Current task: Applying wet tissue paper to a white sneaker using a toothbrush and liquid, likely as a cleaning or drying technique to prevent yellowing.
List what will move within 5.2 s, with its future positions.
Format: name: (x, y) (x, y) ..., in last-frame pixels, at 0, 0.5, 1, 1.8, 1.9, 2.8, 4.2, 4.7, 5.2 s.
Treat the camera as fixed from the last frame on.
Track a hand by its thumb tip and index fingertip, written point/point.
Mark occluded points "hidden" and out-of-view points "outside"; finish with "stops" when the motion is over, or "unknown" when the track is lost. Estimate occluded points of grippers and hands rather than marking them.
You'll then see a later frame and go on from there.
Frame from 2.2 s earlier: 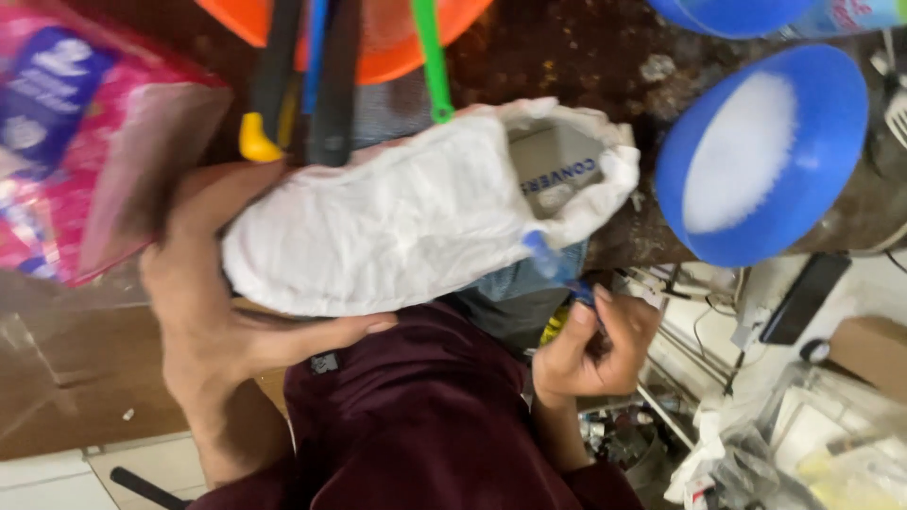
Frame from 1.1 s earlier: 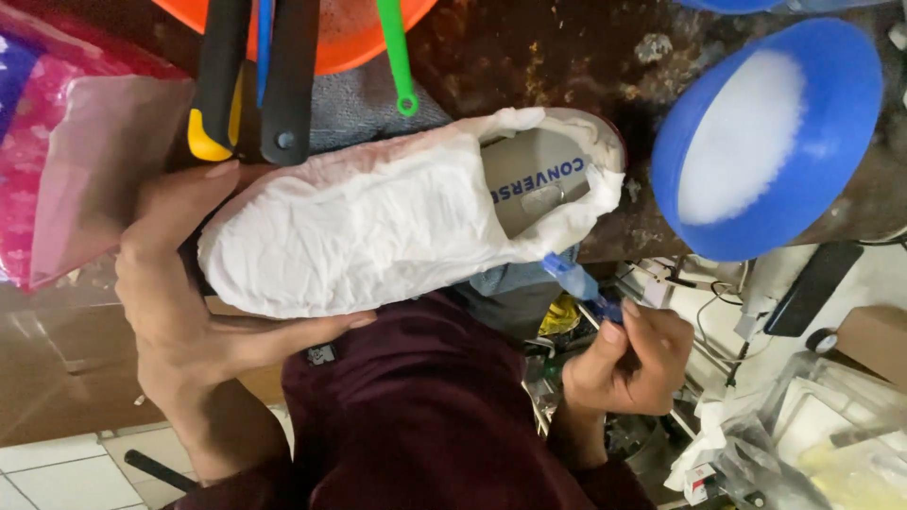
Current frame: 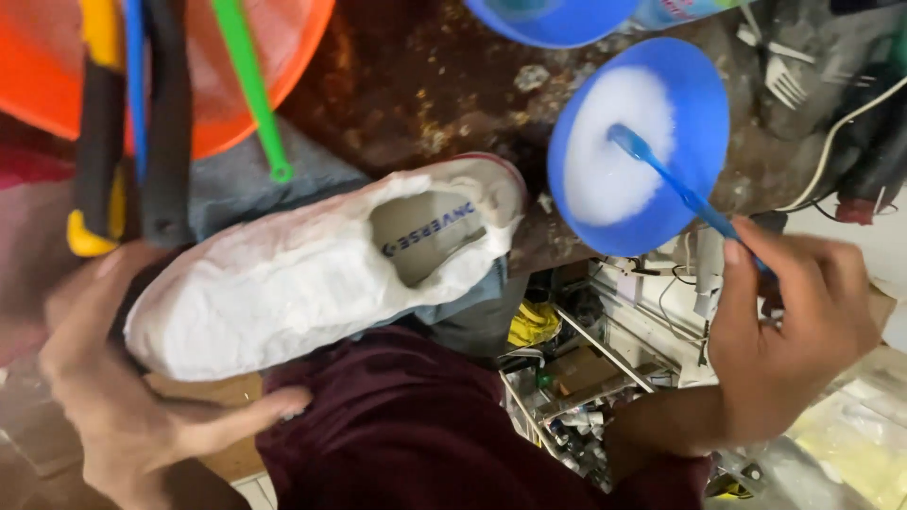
tissue-covered white sneaker: (326, 269) (330, 274) (330, 274) (331, 258) (334, 259) (315, 268) (323, 274) (302, 262) (313, 272)
translucent blue toothbrush: (697, 203) (710, 217) (705, 243) (593, 354) (554, 350) (609, 276) (540, 257) (553, 278) (564, 298)
left hand: (302, 396)/(177, 258) (258, 405)/(108, 289) (344, 353)/(187, 260) (319, 312)/(232, 221) (321, 314)/(240, 221) (327, 282)/(291, 211) (375, 279)/(380, 289) (376, 310)/(352, 232) (401, 304)/(386, 236)
right hand: (735, 234)/(742, 222) (771, 235)/(756, 226) (764, 296)/(762, 296) (688, 364)/(713, 378) (630, 440)/(610, 407) (750, 293)/(708, 283) (626, 228)/(607, 234) unknown

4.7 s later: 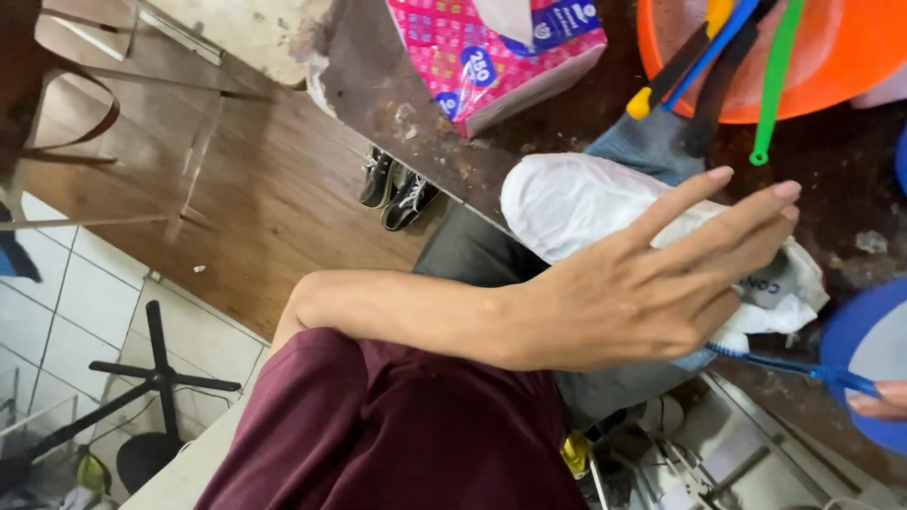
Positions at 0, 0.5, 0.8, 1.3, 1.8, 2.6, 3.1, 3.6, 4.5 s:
tissue-covered white sneaker: (652, 227) (659, 236) (662, 240) (664, 233) (654, 233) (661, 230) (680, 232) (676, 236) (712, 226)
translucent blue toothbrush: (845, 386) (834, 409) (872, 394) (836, 386) (834, 381) (820, 400) (847, 392) (852, 397) outside
left hand: (733, 288)/(769, 232) (751, 299)/(773, 253) (740, 284)/(719, 275) (755, 277)/(735, 264) (742, 264)/(728, 259) (745, 272)/(709, 278) (749, 267)/(700, 287) (719, 296)/(707, 285) (763, 262)/(784, 266)

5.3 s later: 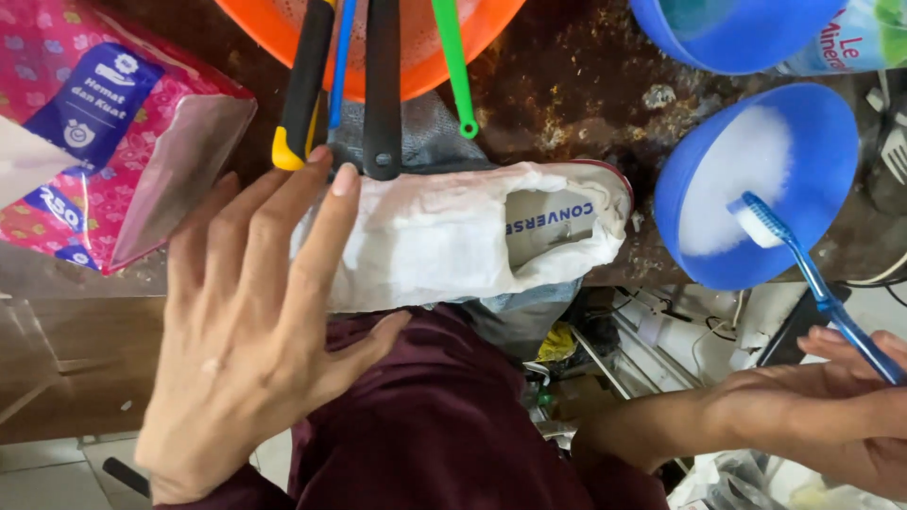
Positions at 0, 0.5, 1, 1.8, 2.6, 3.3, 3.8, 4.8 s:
tissue-covered white sneaker: (446, 238) (434, 249) (452, 280) (463, 300) (466, 307) (438, 300) (444, 299) (452, 298)
translucent blue toothbrush: (825, 297) (727, 423) (658, 378) (655, 383) (638, 380) (628, 390) (620, 381) (611, 393)
left hand: (407, 305)/(346, 179) (379, 312)/(332, 222) (323, 275)/(351, 306) (324, 300)/(362, 350) (327, 303)/(370, 359) (336, 304)/(360, 354) (336, 287)/(357, 345) (333, 310)/(354, 343)
right hand: outside/(855, 351) (771, 471)/outside (786, 366)/(757, 310) (748, 435)/(653, 384) (679, 458)/(650, 396) (683, 465)/(642, 430) (659, 432)/(704, 449) (677, 445)/(648, 429)

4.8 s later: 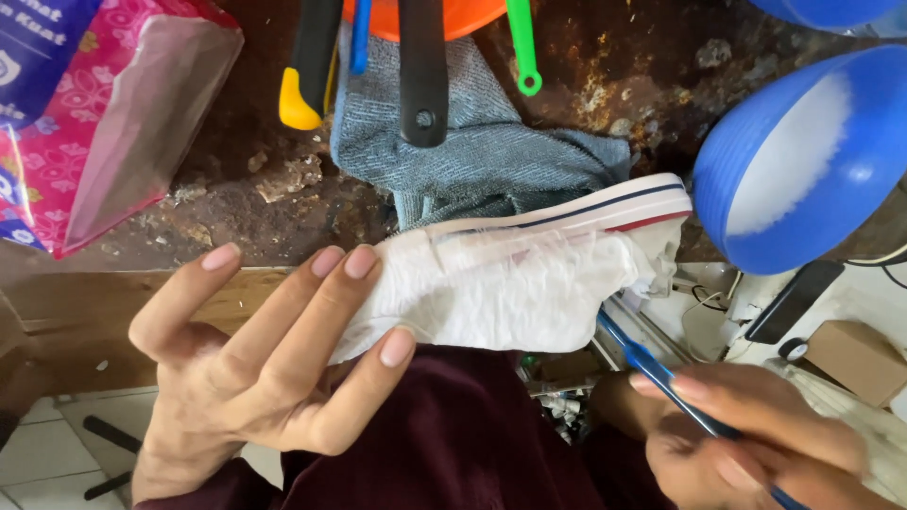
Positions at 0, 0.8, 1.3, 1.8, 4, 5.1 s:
tissue-covered white sneaker: (503, 276) (498, 290) (495, 285) (500, 280) (490, 241) (481, 274)
left hand: (360, 287)/(395, 329) (341, 292)/(388, 351) (324, 275)/(385, 346) (332, 267)/(385, 338) (402, 306)/(358, 254) (338, 261)/(377, 340)
right hand: (747, 439)/(693, 413) (711, 449)/(706, 448) (724, 443)/(707, 428) (716, 459)/(673, 424) (694, 419)/(737, 436) (688, 452)/(703, 474)

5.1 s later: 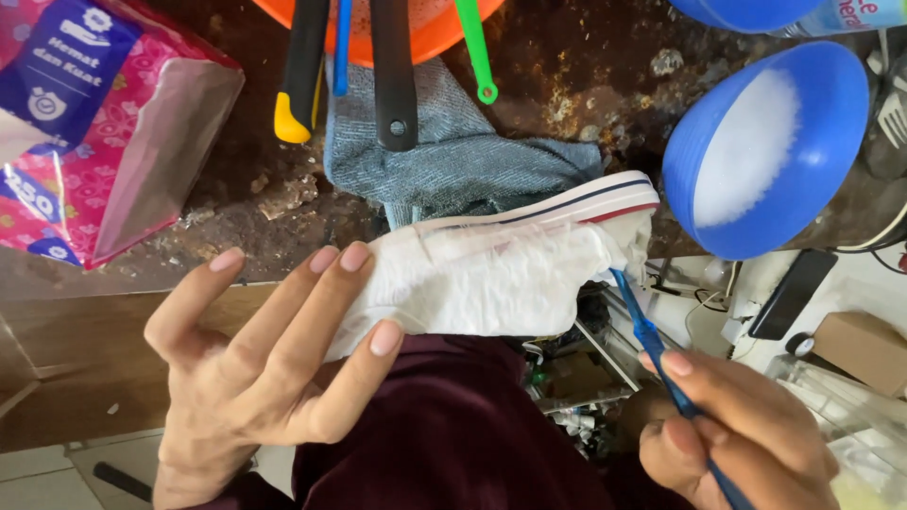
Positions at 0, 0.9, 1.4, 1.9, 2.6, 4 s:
tissue-covered white sneaker: (479, 269) (486, 275) (487, 267) (472, 257) (457, 235) (457, 235)
translucent blue toothbrush: (656, 354) (666, 361) (673, 363) (684, 378) (729, 339) (832, 211)
left hand: (346, 261)/(384, 323) (368, 287)/(393, 326) (358, 269)/(394, 316) (351, 252)/(350, 286) (443, 340)/(311, 212) (280, 380)/(245, 329)
right hand: (689, 426)/(708, 450) (711, 389)/(744, 414) (716, 389)/(693, 351) (743, 453)/(802, 453) (786, 403)/(766, 382) (689, 446)/(889, 281)

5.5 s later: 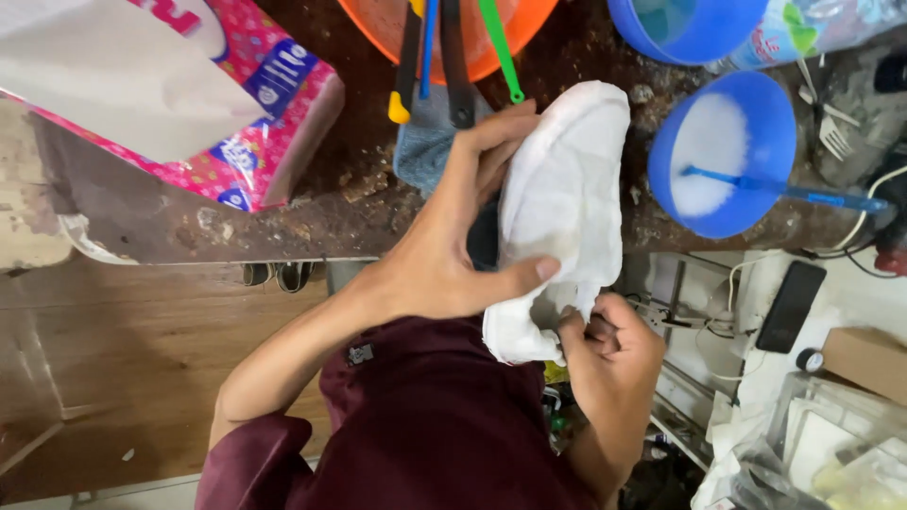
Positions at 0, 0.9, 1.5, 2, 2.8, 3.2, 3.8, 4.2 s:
tissue-covered white sneaker: (560, 220) (535, 172) stops
white tissue sheet: (120, 85) (120, 85) (120, 85) (120, 85) (120, 85) (120, 85) (120, 85) (146, 331)
left hand: (556, 263)/(533, 129) (353, 204)/(342, 179) (352, 178)/(340, 117) (345, 204)/(317, 165) (384, 211)/(350, 176) (316, 226)/(291, 224) outside unknown
right hand: (565, 314)/(562, 324) (548, 254)/(558, 289) (643, 239)/(612, 269) (708, 221)/(655, 250) (439, 486)/(572, 442) outside/(444, 489) (346, 402)/(366, 388) (416, 296)/(428, 289)

